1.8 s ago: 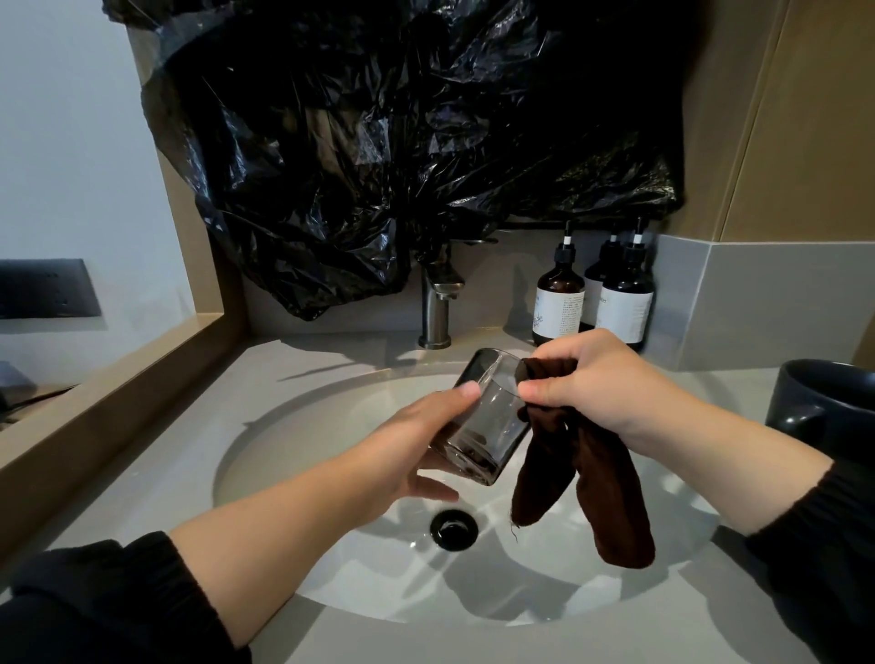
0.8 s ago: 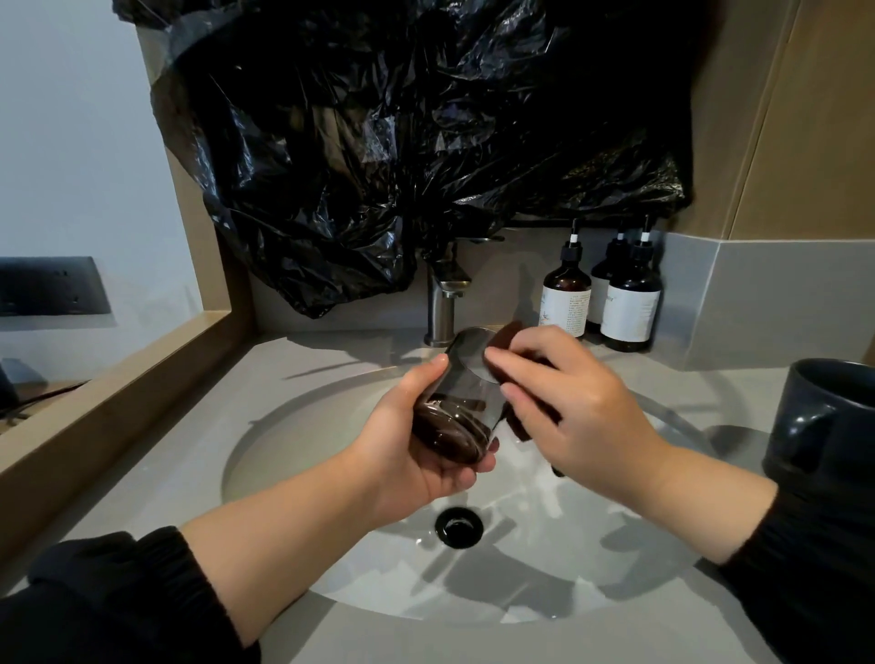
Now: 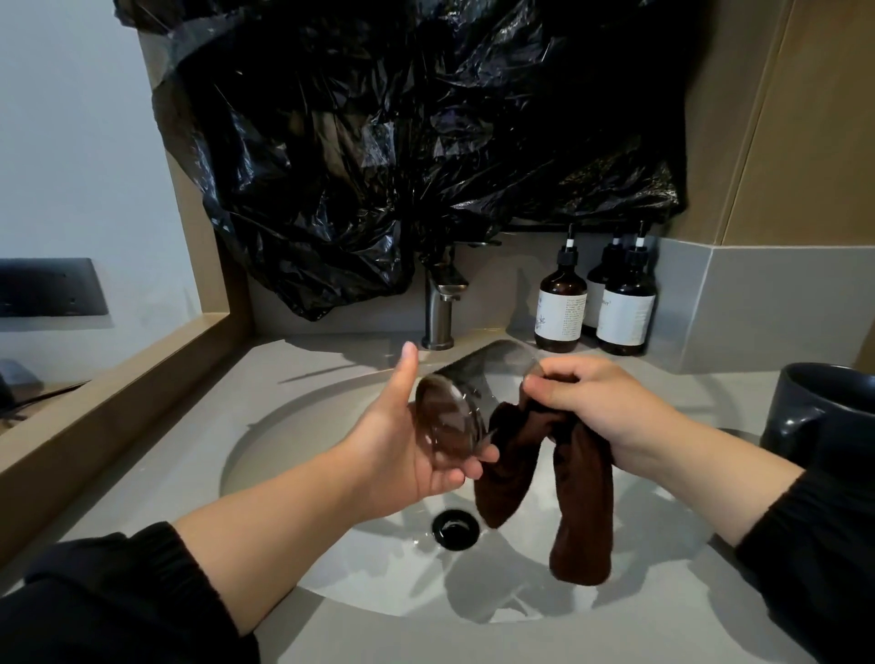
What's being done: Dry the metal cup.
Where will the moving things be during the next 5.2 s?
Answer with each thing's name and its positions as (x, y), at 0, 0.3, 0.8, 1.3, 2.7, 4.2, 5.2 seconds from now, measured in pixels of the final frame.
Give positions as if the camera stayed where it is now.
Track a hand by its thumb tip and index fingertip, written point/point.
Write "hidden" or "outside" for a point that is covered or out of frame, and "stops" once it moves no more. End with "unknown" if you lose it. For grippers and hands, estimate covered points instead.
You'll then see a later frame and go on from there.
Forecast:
smoky gray metallic cup: (473, 397) (493, 354) (447, 379) (481, 431) (480, 456) (484, 435) (445, 391)
dark brown cloth: (558, 472) (553, 466) (561, 483) (536, 443) (503, 424) (545, 447) (580, 482)
left hand: (419, 342)/(493, 414) (504, 400)/(455, 341) (490, 402)/(448, 357) (510, 479)/(480, 430) (482, 491)/(460, 436) (506, 483)/(481, 431) (471, 383)/(465, 395)
right hand: (516, 385)/(523, 398) (535, 355)/(536, 378) (527, 380)/(521, 410) (497, 379)/(484, 370) (502, 433)/(469, 424) (518, 403)/(492, 382) (520, 413)/(516, 414)

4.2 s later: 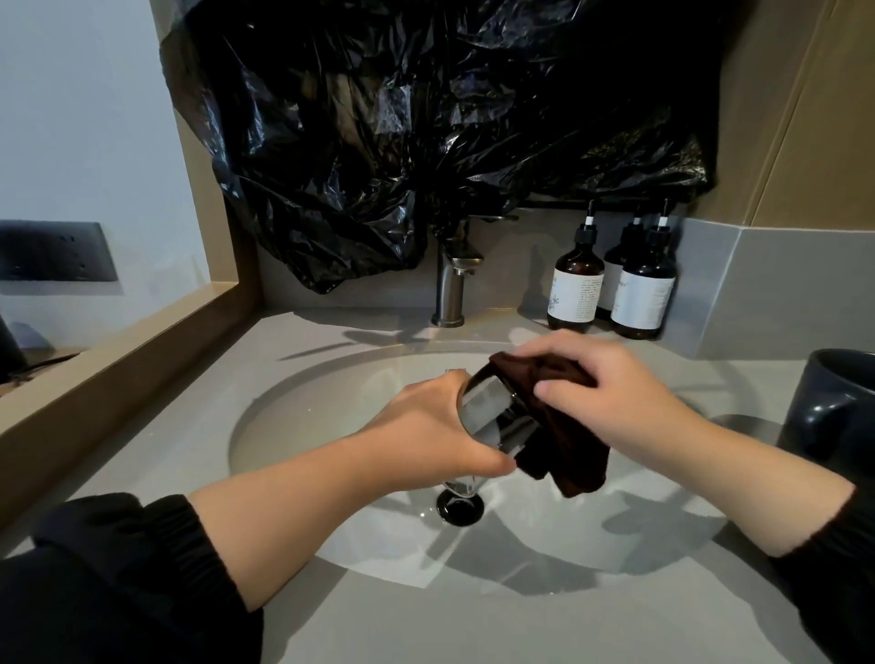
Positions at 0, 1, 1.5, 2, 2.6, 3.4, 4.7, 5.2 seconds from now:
smoky gray metallic cup: (495, 411) (457, 366) (470, 367) (495, 430) (483, 406) (473, 387) (489, 408) (470, 376)
dark brown cloth: (558, 424) (592, 462) (553, 443) (612, 460) (603, 435) (536, 425) (564, 461) (565, 412)
left hand: (516, 459)/(492, 407) (484, 357)/(476, 370) (473, 339)/(506, 386) (477, 503)/(500, 349) (469, 453)/(474, 366) (471, 440)/(468, 354) (476, 438)/(493, 356) (442, 415)/(454, 332)
right hand: (531, 380)/(506, 357) (533, 390)/(529, 391) (524, 357)/(534, 385) (536, 383)/(539, 405) (546, 328)/(568, 366) (517, 362)/(494, 370) (513, 413)/(494, 404) (553, 382)/(515, 358)

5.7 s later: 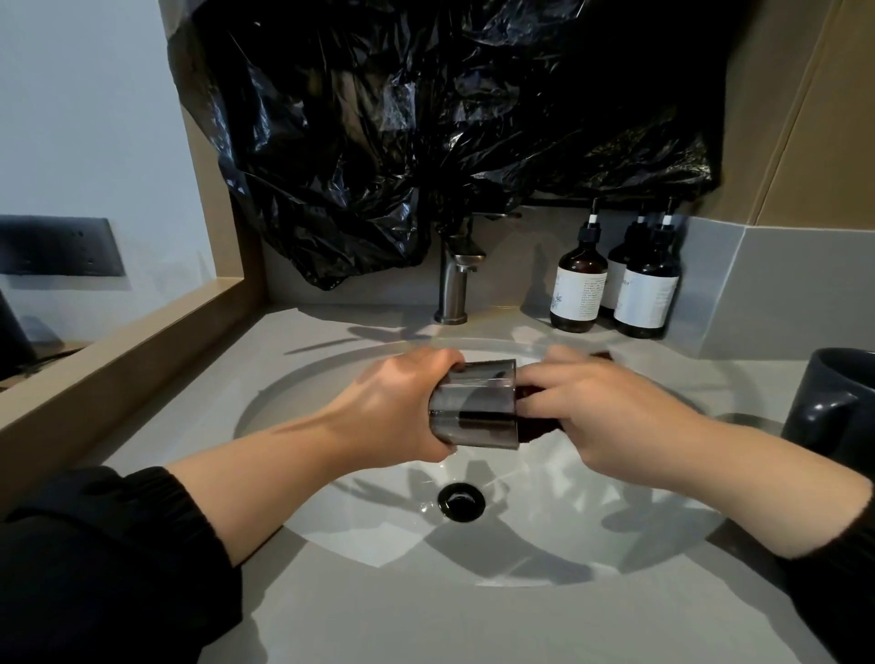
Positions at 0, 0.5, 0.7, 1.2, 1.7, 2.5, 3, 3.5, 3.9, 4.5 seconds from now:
smoky gray metallic cup: (474, 404) (477, 411) (469, 400) (472, 403) (501, 421) (503, 411) (499, 386) (473, 381) (489, 393) (487, 394)
dark brown cloth: (536, 418) (531, 411) (536, 405) (555, 426) (561, 469) (571, 477) (579, 448) (583, 438) (550, 469) (557, 468)
left hand: (457, 442)/(470, 371) (464, 461)/(476, 385) (461, 452)/(466, 372) (468, 454)/(473, 376) (488, 454)/(502, 379) (457, 440)/(490, 352) (459, 325)/(499, 383) (459, 323)/(471, 356) (478, 330)/(485, 345) (475, 334)/(482, 355)
right hand: (563, 411)/(504, 424) (571, 429)/(534, 438) (563, 410)/(511, 397) (532, 423)/(498, 396) (513, 434)/(454, 411) (514, 387)/(494, 395) (508, 395)/(506, 375) (559, 392)/(513, 382) (519, 384)/(474, 377) (522, 406)/(476, 376)

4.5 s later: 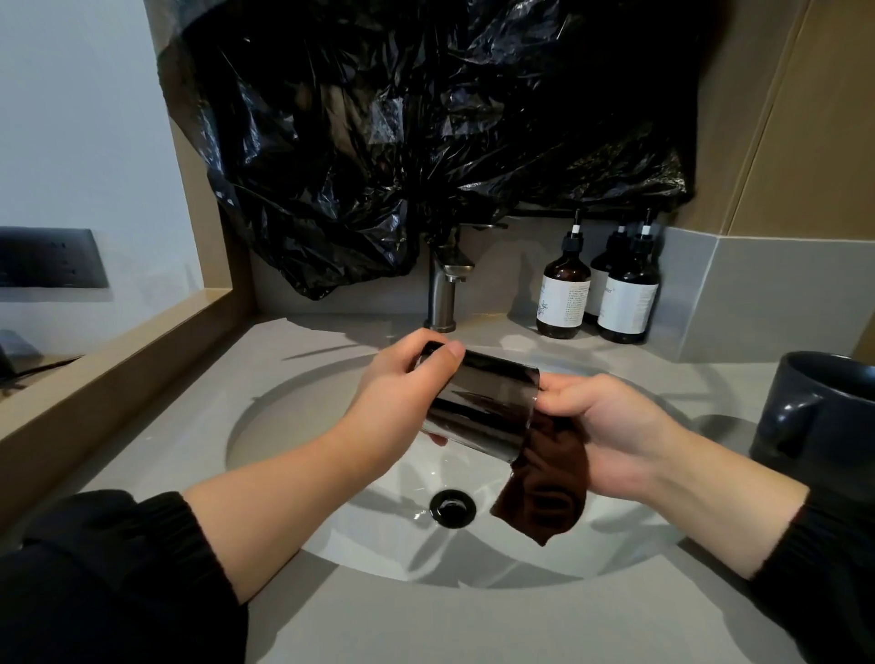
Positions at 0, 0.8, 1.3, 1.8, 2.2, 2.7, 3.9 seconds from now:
smoky gray metallic cup: (477, 403) (422, 362) (441, 380) (467, 407) (483, 445) (475, 424) (744, 336)
dark brown cloth: (545, 472) (519, 439) (559, 480) (555, 470) (585, 483) (581, 452) outside
left hand: (465, 344)/(472, 364) (384, 323)/(395, 355) (409, 343)/(423, 376) (442, 376)/(466, 427) (492, 387)/(505, 424) (511, 412)/(510, 419) (798, 345)/(723, 301)
right hand: (512, 414)/(466, 384) (512, 462)/(468, 463) (515, 406)/(483, 381) (494, 413)/(525, 431) (511, 433)/(550, 443) (504, 406)/(527, 419) outside

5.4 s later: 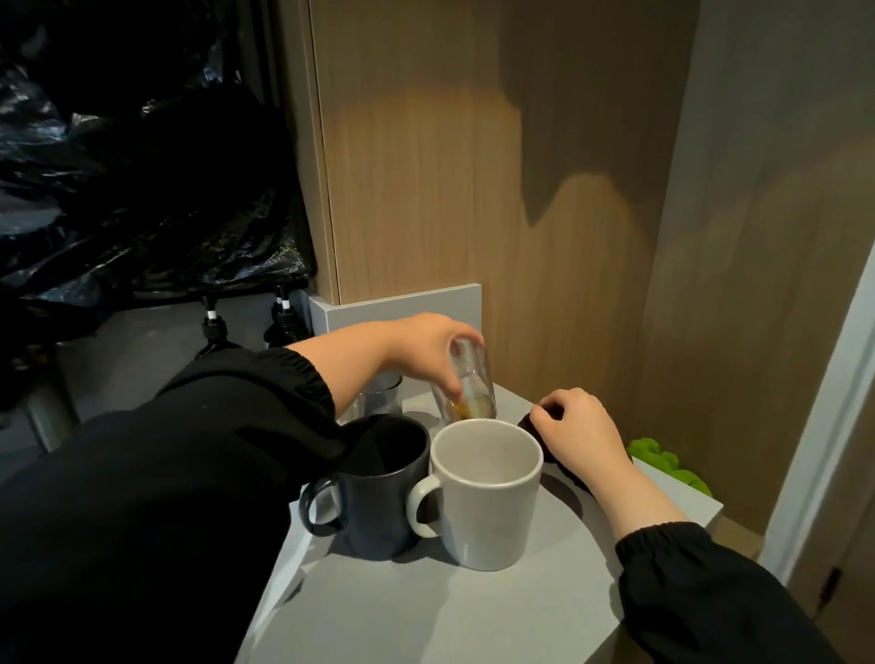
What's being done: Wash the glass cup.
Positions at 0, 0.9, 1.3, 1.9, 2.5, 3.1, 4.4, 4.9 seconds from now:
clear glass cup: (463, 383) (15, 522) (10, 569) (30, 566) (18, 549) outside (54, 501) (54, 512)
chrome faucet lever: (1, 358) (1, 358) (1, 358) (1, 358) (1, 358) (30, 346) (8, 355) (8, 355)
left hand: (463, 393)/(487, 342) outside/(22, 443) outside (12, 612)/(23, 518) (17, 582)/outside outside (56, 536)/(22, 489) (46, 531)/(7, 461)
right hand: (535, 403)/(535, 408) outside/(27, 499) outside/(31, 552) (85, 471)/(100, 482) (95, 443)/(118, 433) (76, 336)/(72, 325) (42, 470)/(70, 483) (50, 473)/(83, 487)

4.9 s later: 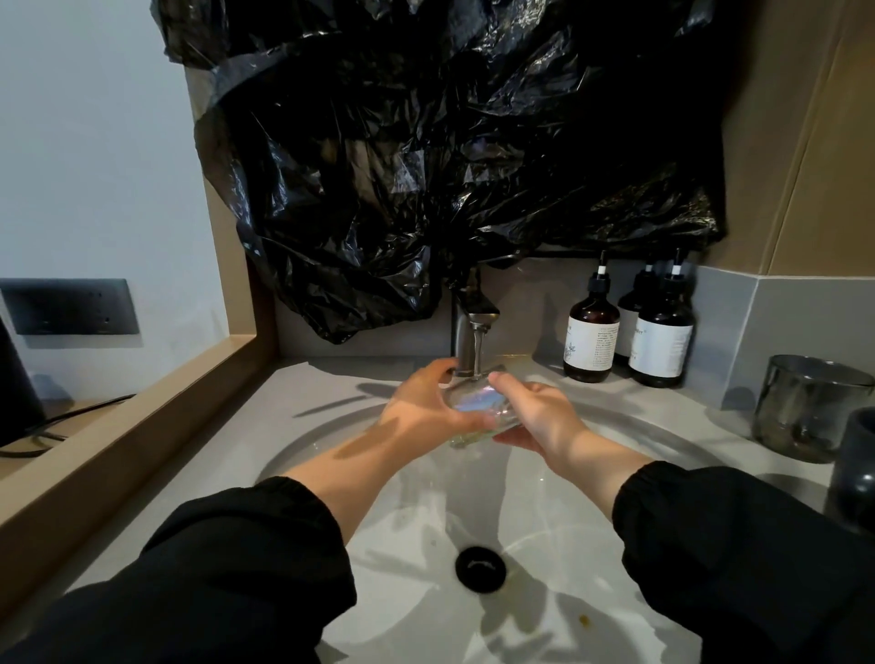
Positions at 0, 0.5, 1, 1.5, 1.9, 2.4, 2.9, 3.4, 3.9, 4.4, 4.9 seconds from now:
clear glass cup: (479, 408) (496, 400) (498, 402) (471, 412) (464, 404) (486, 412) (499, 397) (474, 413) (481, 401) (484, 398) (489, 406)
left hand: (497, 420)/(459, 357) (496, 410)/(468, 367) (489, 424)/(467, 362) (470, 462)/(453, 386) (468, 461)/(448, 407) (480, 455)/(468, 370) (485, 409)/(458, 363) (443, 368)/(443, 395) (456, 363)/(452, 371) (499, 443)/(473, 390) (454, 423)/(481, 365)
right hand: (486, 376)/(490, 395) (525, 370)/(506, 403) (525, 374)/(508, 434) (471, 365)/(485, 400) (510, 346)/(495, 378) (493, 367)/(494, 397) (528, 379)/(503, 407) (481, 371)/(479, 396) (487, 362)/(478, 400) (469, 360)/(480, 369) (507, 363)/(487, 404)

